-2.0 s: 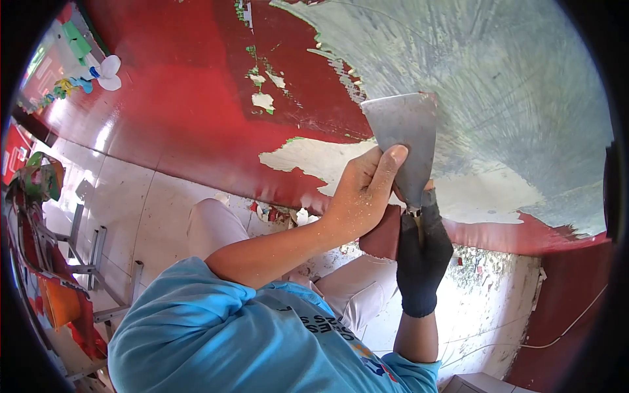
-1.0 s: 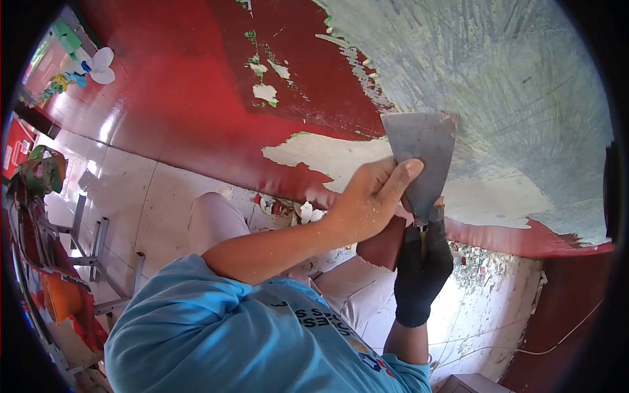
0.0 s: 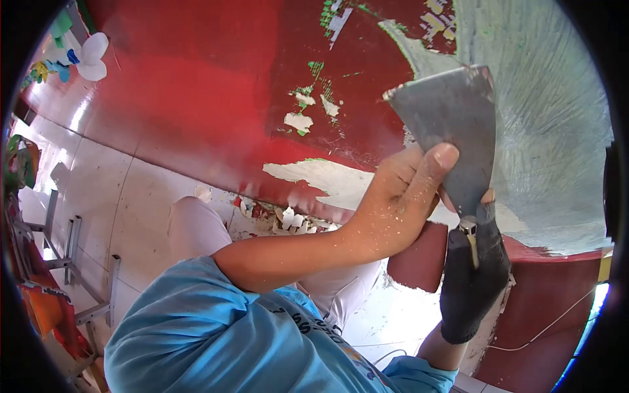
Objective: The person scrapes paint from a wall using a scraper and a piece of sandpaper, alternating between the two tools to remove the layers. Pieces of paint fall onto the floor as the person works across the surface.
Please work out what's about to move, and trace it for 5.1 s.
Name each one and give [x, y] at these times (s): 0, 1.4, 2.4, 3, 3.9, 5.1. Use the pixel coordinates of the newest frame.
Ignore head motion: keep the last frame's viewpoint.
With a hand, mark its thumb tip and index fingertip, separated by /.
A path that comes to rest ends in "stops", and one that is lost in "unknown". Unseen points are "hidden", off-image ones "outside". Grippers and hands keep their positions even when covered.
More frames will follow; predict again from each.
metal paint scraper with cream handle: [464, 172] [459, 194] [462, 172] [494, 175] [484, 167] [513, 138]
folded red-brown sandpaper: [418, 257] [407, 272] [395, 258] [422, 253] [429, 260] [464, 267]
left hand: [455, 150]/[470, 182] [452, 161]/[465, 204] [451, 133]/[465, 186] [493, 138]/[481, 194] [498, 137]/[486, 195] [501, 96]/[500, 167]
right hand: [462, 239]/[476, 208] [450, 252]/[469, 216] [448, 241]/[469, 205] [473, 242]/[499, 202] [472, 243]/[492, 197] [540, 228]/[548, 166]

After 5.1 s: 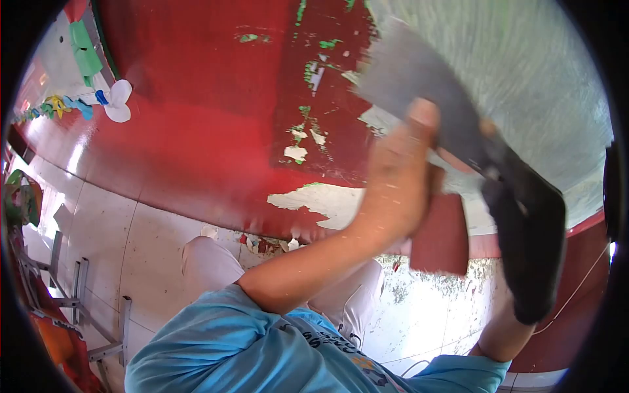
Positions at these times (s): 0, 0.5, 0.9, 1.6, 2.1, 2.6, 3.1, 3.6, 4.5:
metal paint scraper with cream handle: [454, 128] [410, 111] [395, 176] [396, 234] [475, 120] [493, 40] [509, 38] [487, 130] [545, 62]
folded red-brown sandpaper: [439, 234] [401, 216] [343, 228] [299, 283] [406, 224] [398, 158] [419, 135] [421, 207] [502, 147]
left hand: [431, 100]/[453, 153] [370, 83]/[411, 119] [342, 123]/[357, 141] [352, 184]/[349, 204] [492, 61]/[461, 129] outside/[438, 33] outside/[470, 40] [504, 58]/[439, 106] unknown
right hand: [499, 189]/[493, 139] [452, 168]/[445, 122] [420, 239]/[423, 194] [420, 283]/[432, 250] [488, 210]/[475, 142] [374, 225]/[477, 113] [410, 219]/[500, 95] [411, 237]/[471, 165] [503, 201]/[560, 125]

